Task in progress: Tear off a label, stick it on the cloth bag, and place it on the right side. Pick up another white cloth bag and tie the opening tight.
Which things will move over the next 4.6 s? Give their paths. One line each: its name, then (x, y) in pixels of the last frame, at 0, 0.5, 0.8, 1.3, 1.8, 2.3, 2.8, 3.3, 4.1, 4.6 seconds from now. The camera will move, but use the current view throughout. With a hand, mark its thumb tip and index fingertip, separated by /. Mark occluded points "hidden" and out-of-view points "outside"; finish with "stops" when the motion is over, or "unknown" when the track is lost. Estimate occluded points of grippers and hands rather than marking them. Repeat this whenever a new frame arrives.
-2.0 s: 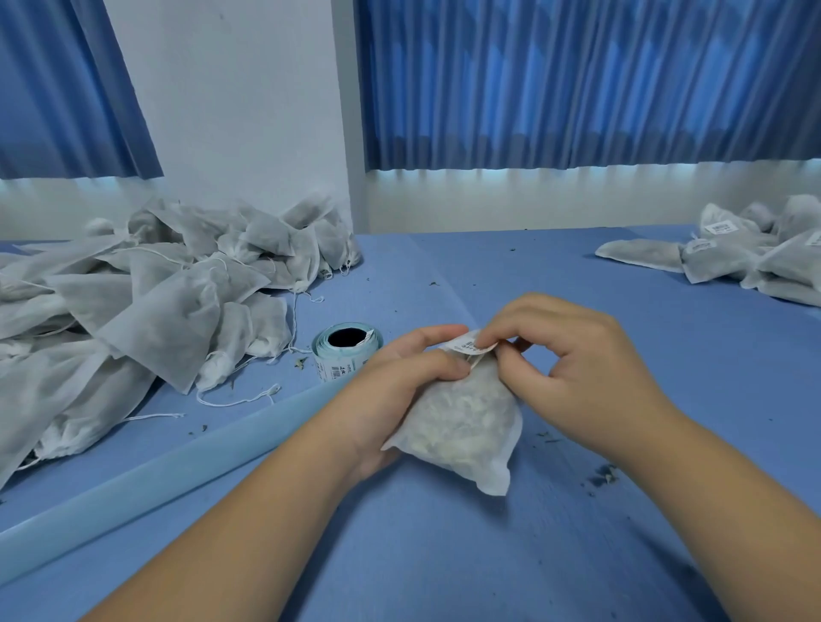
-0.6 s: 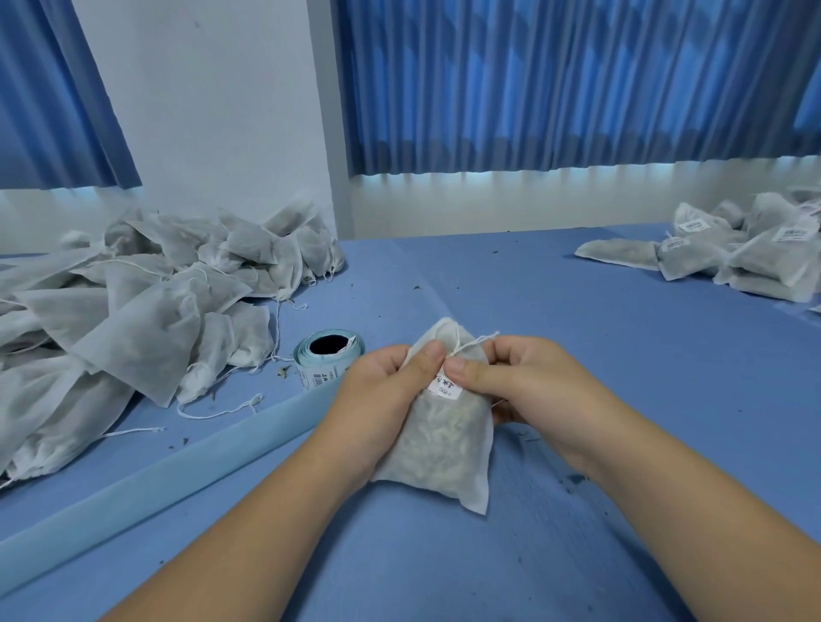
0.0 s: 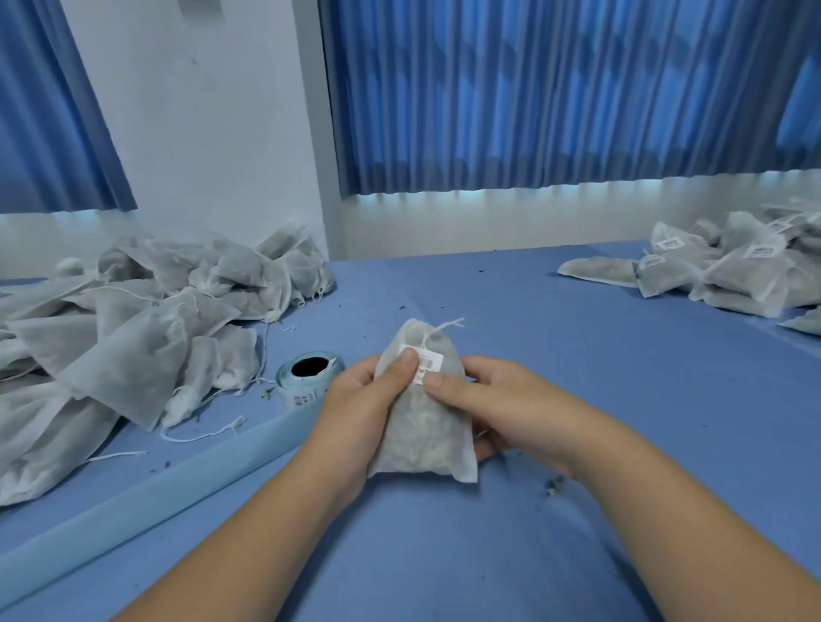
white cloth drawstring bag: (423, 413) (581, 262) (602, 292) stops
white cloth drawstring bag: (131, 363) (131, 363) (131, 363) (131, 363) (135, 343) (218, 303) (406, 363) (370, 394) (377, 421) (350, 418)
label roll with light blue backing strip: (309, 380) (309, 380) (309, 380) (309, 380) (309, 380) (309, 380) (319, 385) (293, 394) (254, 396) (254, 396)
small white printed label: (422, 364) (608, 234) (608, 254) (610, 287) stops
small white printed label: hidden hidden hidden hidden hidden hidden hidden (268, 436) (228, 454) (228, 454)
left hand: (415, 355)/(433, 373) (457, 297)/(474, 318) (485, 316)/(497, 321) (306, 341)/(316, 356) (161, 385)/(123, 362) (219, 338)/(225, 325) (336, 404)/(322, 355) (182, 468)/(167, 480) (380, 326)/(384, 326) (356, 332)/(383, 346)
right hand: (416, 383)/(415, 391) (608, 291)/(599, 302) (566, 324)/(560, 327) (365, 361)/(358, 368) (365, 386)/(354, 393) (352, 365)/(346, 361) (418, 326)/(407, 331) (390, 335)/(378, 347) (377, 346)/(394, 355) (378, 353)/(352, 351)

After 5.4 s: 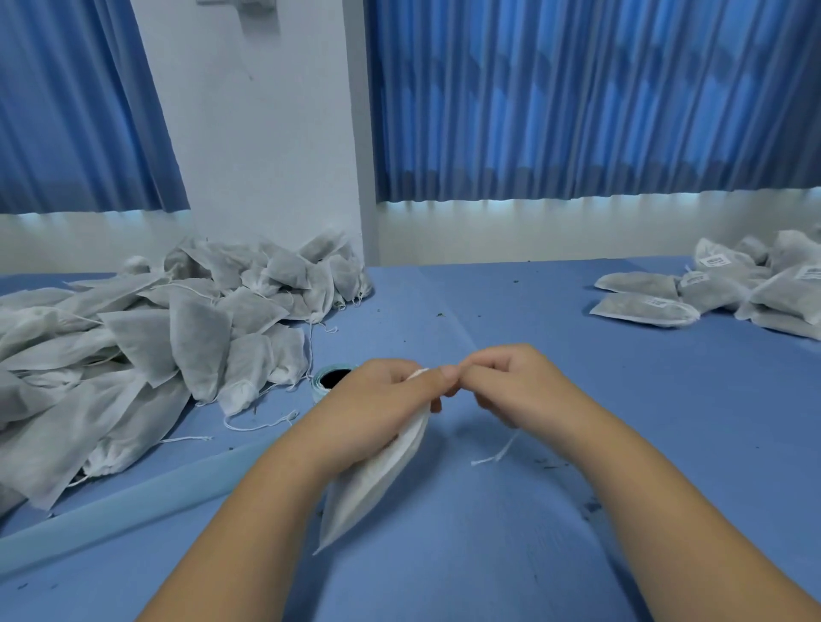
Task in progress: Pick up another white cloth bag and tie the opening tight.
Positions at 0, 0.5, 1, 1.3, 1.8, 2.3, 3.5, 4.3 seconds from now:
white cloth drawstring bag: (377, 472) (402, 471) (391, 465) (383, 467) (391, 472) (391, 472) (383, 480) (385, 491)
left hand: (459, 364)/(443, 409) (454, 388)/(466, 399) (452, 373)/(463, 384) (440, 371)/(455, 382) (459, 390)/(464, 405) (437, 374)/(440, 387) (443, 385)/(446, 398) (454, 396)/(454, 416)
right hand: (451, 376)/(449, 401) (471, 357)/(472, 368) (446, 363)/(447, 385) (443, 394)/(440, 421) (460, 384)/(465, 404) (444, 363)/(446, 383) (455, 376)/(456, 385) (455, 395)/(457, 407)

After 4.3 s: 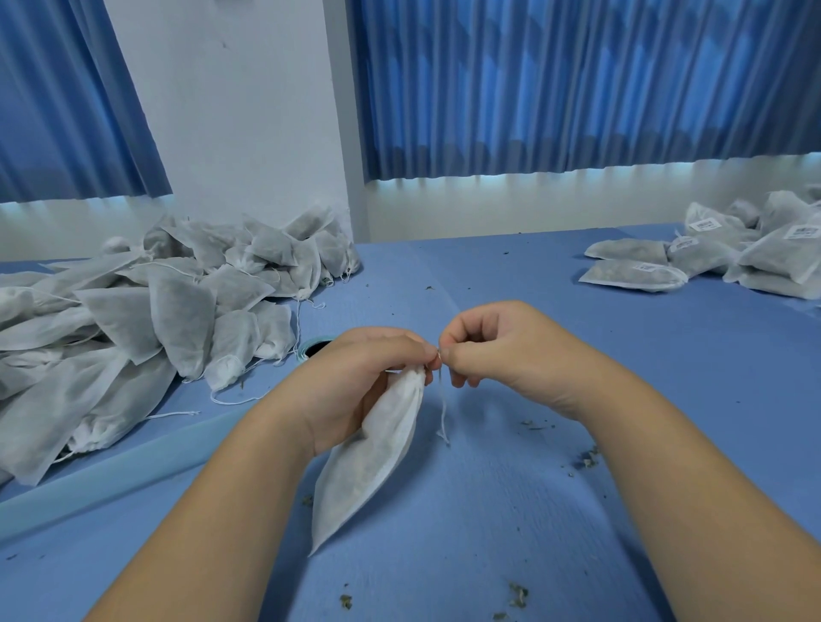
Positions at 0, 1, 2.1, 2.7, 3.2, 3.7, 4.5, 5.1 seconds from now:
left hand: (435, 359)/(434, 376) (436, 336)/(426, 355) (431, 334)/(427, 354) (427, 336)/(431, 357) (429, 347)/(427, 369) (421, 336)/(422, 360) (427, 333)/(430, 351) (430, 332)/(430, 357)
right hand: (437, 358)/(438, 369) (428, 344)/(431, 337) (436, 348)/(431, 359) (437, 348)/(432, 359) (433, 354)/(432, 363) (431, 343)/(426, 352) (433, 338)/(431, 354) (452, 320)/(463, 326)

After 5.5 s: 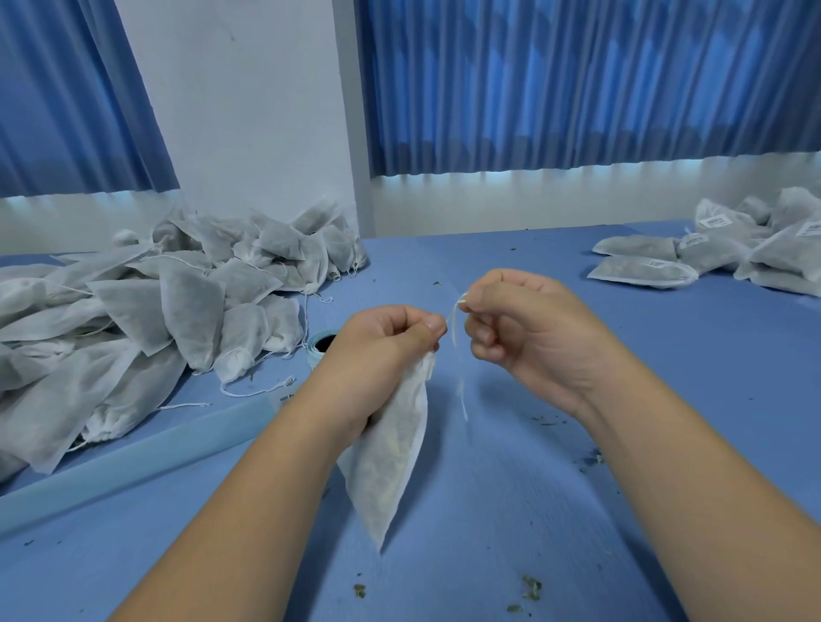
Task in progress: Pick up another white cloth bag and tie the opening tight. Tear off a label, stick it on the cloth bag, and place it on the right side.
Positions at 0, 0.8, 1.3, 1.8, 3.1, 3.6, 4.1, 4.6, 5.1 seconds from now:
white cloth drawstring bag: (386, 445) (379, 438) (379, 438) (377, 439) (426, 379) (374, 395) (265, 444) (262, 454) (262, 459)
left hand: (443, 322)/(443, 345) (421, 306)/(432, 331) (418, 308)/(428, 333) (423, 326)/(426, 337) (435, 316)/(434, 346) (364, 338)/(345, 366) (222, 401)/(220, 431) (220, 402)/(220, 430) (215, 410)/(205, 437)
right hand: (461, 308)/(475, 316) (463, 321)/(454, 325) (437, 347)/(433, 342) (459, 310)/(463, 320) (443, 336)/(425, 337) (430, 339)/(410, 340) (358, 384)/(339, 370) (298, 412)/(279, 409) (292, 412)/(294, 412)

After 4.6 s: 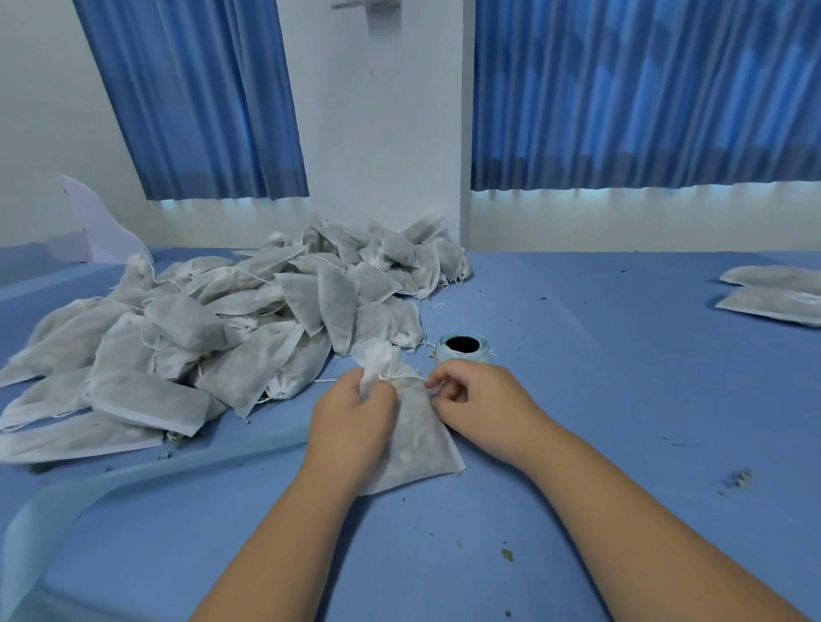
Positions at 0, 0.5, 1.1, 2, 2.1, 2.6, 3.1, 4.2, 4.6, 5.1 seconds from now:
white cloth drawstring bag: (408, 430) (408, 433) (402, 430) (431, 421) (461, 423) (550, 430) (549, 446) (531, 432) (546, 430) (544, 433)
small white printed label: hidden hidden (448, 396) (510, 366) (534, 357) (615, 301) (579, 335) (544, 364) (556, 382) (551, 380)
left hand: (376, 381)/(378, 404) (373, 387)/(366, 408) (366, 387)/(363, 407) (406, 368)/(408, 390) (446, 369)/(435, 404) (582, 373)/(569, 391) (573, 397)/(584, 401) (550, 350)/(577, 374) (577, 336)/(572, 373) (559, 339)/(562, 374)
right hand: (435, 399)/(423, 394) (431, 398)/(435, 398) (460, 399)/(457, 372) (517, 380)/(494, 356) (549, 376)/(518, 351) (623, 327)/(605, 316) (594, 347)/(587, 336) (568, 370)/(542, 361) (564, 368)/(575, 368) (570, 353)/(554, 373)

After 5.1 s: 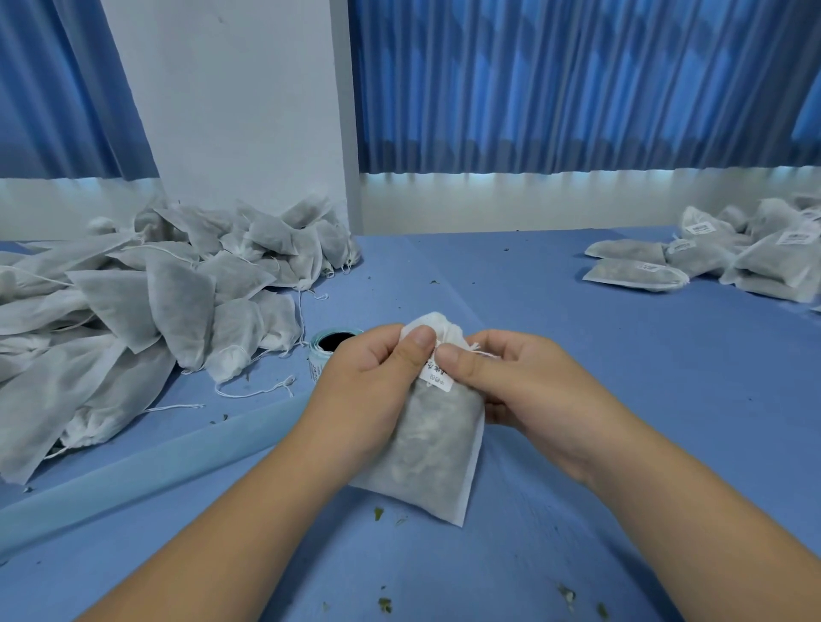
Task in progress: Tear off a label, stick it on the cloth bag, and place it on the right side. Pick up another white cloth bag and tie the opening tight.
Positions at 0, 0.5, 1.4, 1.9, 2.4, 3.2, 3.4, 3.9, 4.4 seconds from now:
white cloth drawstring bag: (430, 433) (432, 427) (605, 287) (695, 276) stops
white cloth drawstring bag: (180, 309) (180, 309) (180, 309) (180, 309) (180, 309) (198, 252) (313, 222) (432, 308) (467, 304)
small white printed label: (436, 372) (441, 346) (604, 259) (724, 276) stops
left hand: (433, 330)/(441, 368) (434, 346)/(450, 358) (509, 292)/(515, 292) (474, 282)/(487, 282) (204, 335)/(215, 338) (226, 260)/(229, 271) (328, 226)/(335, 236) (434, 301)/(445, 316) (485, 293)/(489, 273)
right hand: (442, 348)/(433, 368) (433, 366)/(440, 361) (642, 293)/(635, 301) (577, 309)/(579, 311) (421, 349)/(419, 360) (415, 345)/(405, 349) (427, 300)/(418, 309) (465, 316)/(464, 345) (494, 321)/(496, 346)

